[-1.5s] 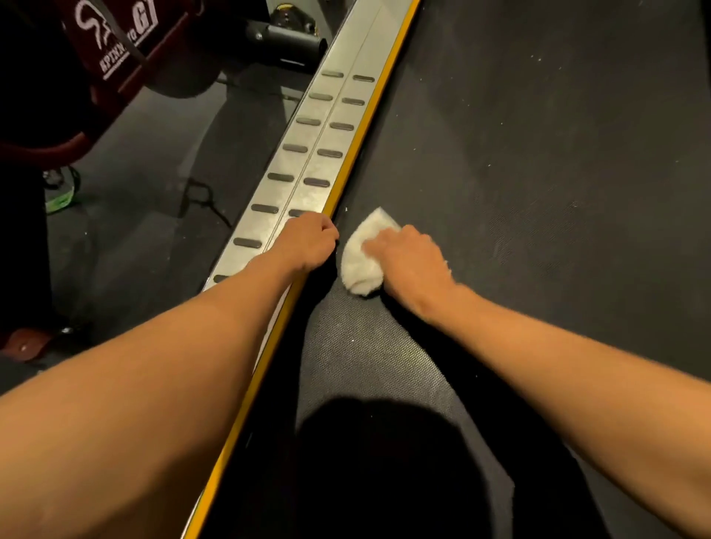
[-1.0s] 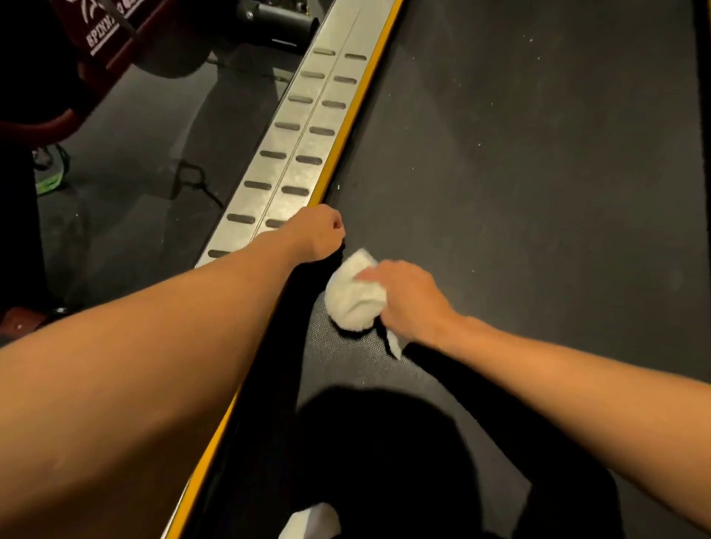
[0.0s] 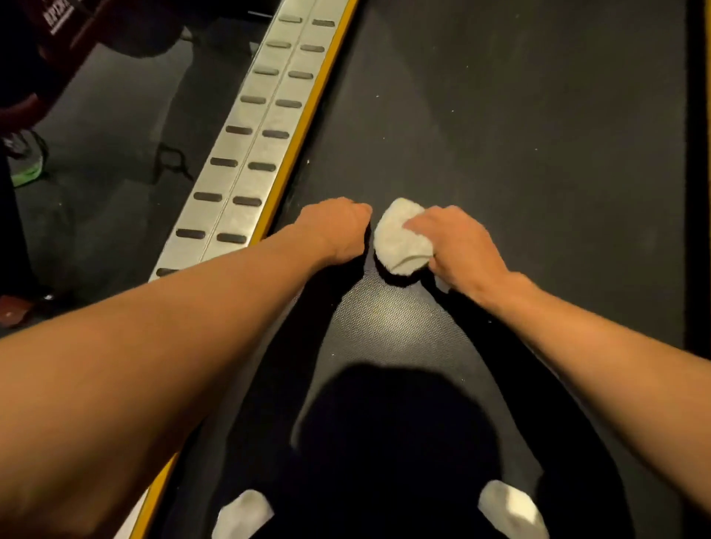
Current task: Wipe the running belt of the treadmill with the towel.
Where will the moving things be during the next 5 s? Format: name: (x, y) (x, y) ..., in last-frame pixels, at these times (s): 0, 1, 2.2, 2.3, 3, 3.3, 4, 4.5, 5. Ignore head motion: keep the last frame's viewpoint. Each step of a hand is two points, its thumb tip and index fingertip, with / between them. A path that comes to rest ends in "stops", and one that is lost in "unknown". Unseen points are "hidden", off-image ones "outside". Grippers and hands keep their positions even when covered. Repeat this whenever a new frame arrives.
white towel: (403, 237) (446, 234) (433, 319) (490, 261) (475, 355) (571, 309) (594, 307) (639, 322) (539, 375)
left hand: (361, 235)/(359, 223) (367, 325)/(382, 254) (372, 327)/(388, 246) (371, 329)/(387, 248) (447, 342)/(445, 296) (461, 351)/(453, 295) (505, 366)/(496, 319) (506, 369)/(508, 309) (498, 371)/(494, 322)
right hand: (435, 252)/(407, 234) (485, 245)/(462, 217) (464, 334)/(438, 316) (513, 281)/(501, 264) (507, 374)/(475, 345) (597, 337)/(581, 306) (617, 325)/(612, 301) (656, 351)/(652, 316) (572, 404)/(545, 367)

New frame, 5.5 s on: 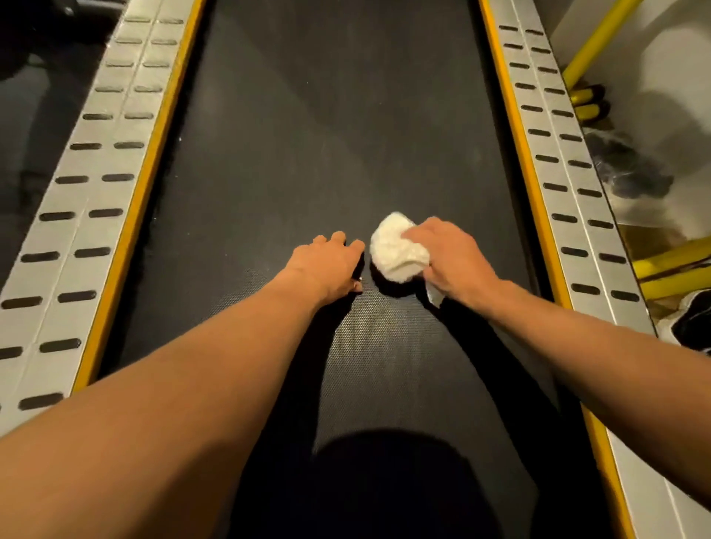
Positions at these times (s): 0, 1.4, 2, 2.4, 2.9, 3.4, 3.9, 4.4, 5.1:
white towel: (400, 249) (250, 291) (224, 250) (186, 252) (142, 313) (138, 388) (176, 377) (193, 382) (231, 446)
left hand: (359, 286)/(352, 252) (244, 307)/(230, 245) (156, 268)/(181, 245) (145, 262)/(136, 257) (110, 263)/(118, 273) (100, 353)/(102, 356) (140, 420)/(137, 368) (148, 426)/(142, 364) (229, 489)/(193, 402)
right hand: (428, 265)/(405, 243) (275, 302)/(254, 288) (258, 254)/(237, 243) (217, 258)/(194, 242) (176, 309)/(155, 309) (171, 379)/(138, 372) (215, 368)/(193, 364) (239, 379)/(205, 360) (256, 451)/(234, 428)

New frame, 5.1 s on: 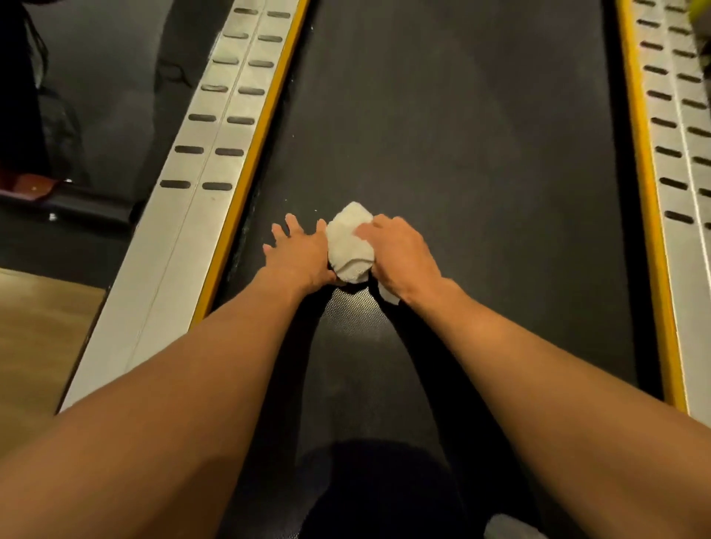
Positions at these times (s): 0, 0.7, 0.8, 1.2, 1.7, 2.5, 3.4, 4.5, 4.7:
white towel: (352, 243) (396, 184) (373, 207) (420, 232) (421, 280) (490, 235) (539, 271) (590, 234) (563, 228)
left hand: (343, 280)/(319, 217) (347, 278)/(319, 215) (347, 278)/(320, 215) (397, 301)/(362, 235) (396, 301)/(363, 232) (416, 300)/(392, 226) (472, 302)/(464, 236) (475, 307)/(467, 235) (472, 299)/(466, 235)
right hand: (372, 249)/(356, 231) (420, 196)/(410, 177) (395, 217)/(386, 198) (448, 248)/(434, 225) (444, 297)/(424, 275) (518, 259)/(499, 246) (558, 291)/(542, 277) (591, 237)/(601, 220) (549, 251)/(592, 218)

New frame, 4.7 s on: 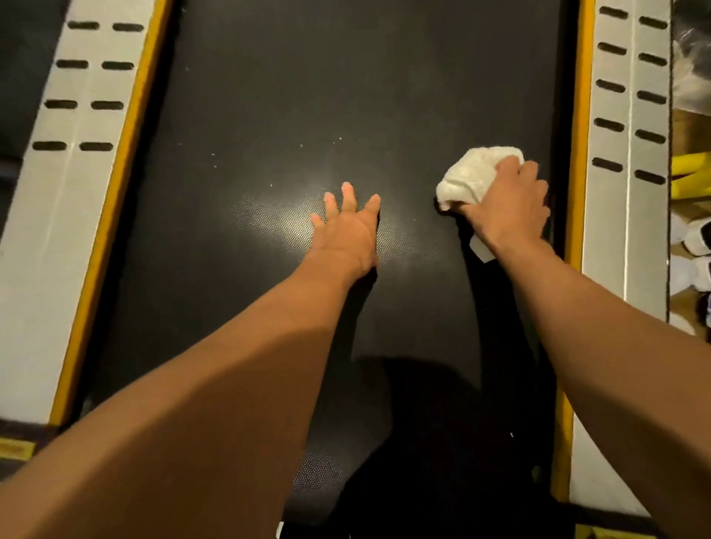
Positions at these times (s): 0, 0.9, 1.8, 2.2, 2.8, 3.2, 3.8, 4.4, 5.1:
white towel: (475, 180) (225, 262) (178, 338) (153, 371) (199, 283) (241, 279) (238, 368) (289, 329) (341, 382)
left hand: (376, 259)/(373, 191) (166, 235)/(170, 206) (146, 267)/(163, 273) (118, 266)/(144, 294) (123, 301)/(141, 297) (130, 356)/(147, 302) (170, 374)/(168, 305) (189, 386)/(194, 303) (276, 396)/(266, 317)
right hand: (459, 206)/(506, 168) (242, 270)/(223, 257) (193, 345)/(183, 332) (173, 369)/(159, 365) (234, 296)/(216, 286) (272, 297)/(251, 275) (266, 391)/(241, 367) (317, 348)/(290, 324) (375, 414)/(342, 384)

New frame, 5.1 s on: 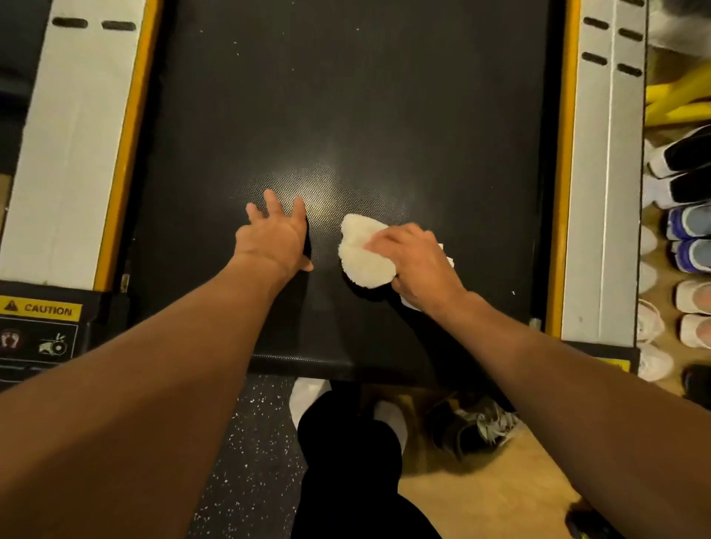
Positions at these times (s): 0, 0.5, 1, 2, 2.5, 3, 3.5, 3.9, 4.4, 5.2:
white towel: (368, 252) (409, 258) (491, 227) (390, 223) (296, 252) (222, 284) (179, 389) (207, 357) (205, 329) (345, 235)
left hand: (309, 265)/(297, 194) (340, 263)/(341, 198) (346, 262)/(341, 195) (320, 272)/(316, 239) (254, 301)/(244, 264) (154, 296)/(162, 257) (130, 249)/(144, 228) (161, 236)/(174, 230) (185, 202)/(190, 203) (239, 236)/(240, 232)
right hand: (399, 279)/(369, 253) (437, 284)/(410, 262) (503, 247)/(495, 219) (412, 249)/(401, 225) (324, 280)/(301, 252) (260, 302)/(228, 283) (214, 379)/(183, 376) (242, 352)/(215, 345) (230, 338)/(210, 327) (366, 269)/(353, 240)

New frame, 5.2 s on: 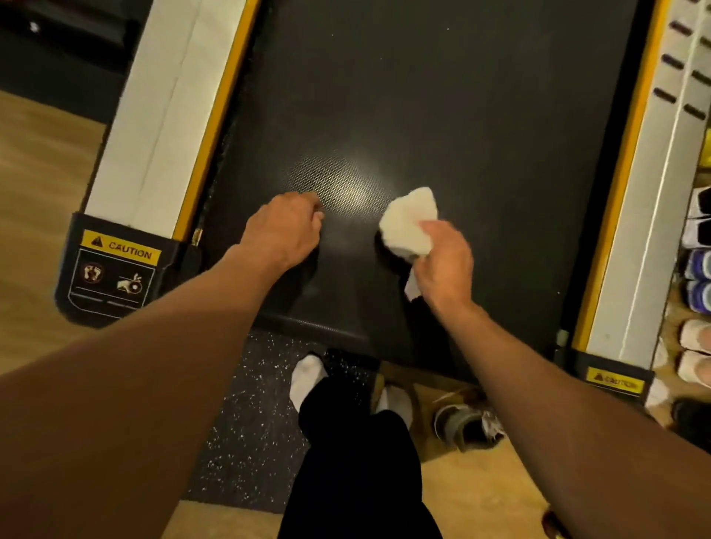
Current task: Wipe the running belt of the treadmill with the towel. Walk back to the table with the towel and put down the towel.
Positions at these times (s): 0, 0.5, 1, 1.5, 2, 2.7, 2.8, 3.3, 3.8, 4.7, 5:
white towel: (409, 226) (540, 266) (528, 349) (465, 427) (348, 377) (310, 296) (355, 317) (513, 354) (532, 271) hidden hidden
left hand: (319, 211)/(316, 208) (404, 276)/(399, 254) (473, 298)/(472, 275) (463, 288)/(459, 272) (361, 291)/(357, 273) (302, 302)/(292, 273) (345, 325)/(341, 292) (442, 347)/(436, 319) (548, 190)/(527, 215) unknown
right hand: (424, 260)/(414, 232) (541, 290)/(552, 265) (526, 357)/(541, 331) (472, 412)/(456, 386) (361, 375)/(350, 352) (305, 346)/(300, 321) (361, 362)/(342, 332) (502, 389)/(515, 351) (557, 276)/(550, 227) unknown

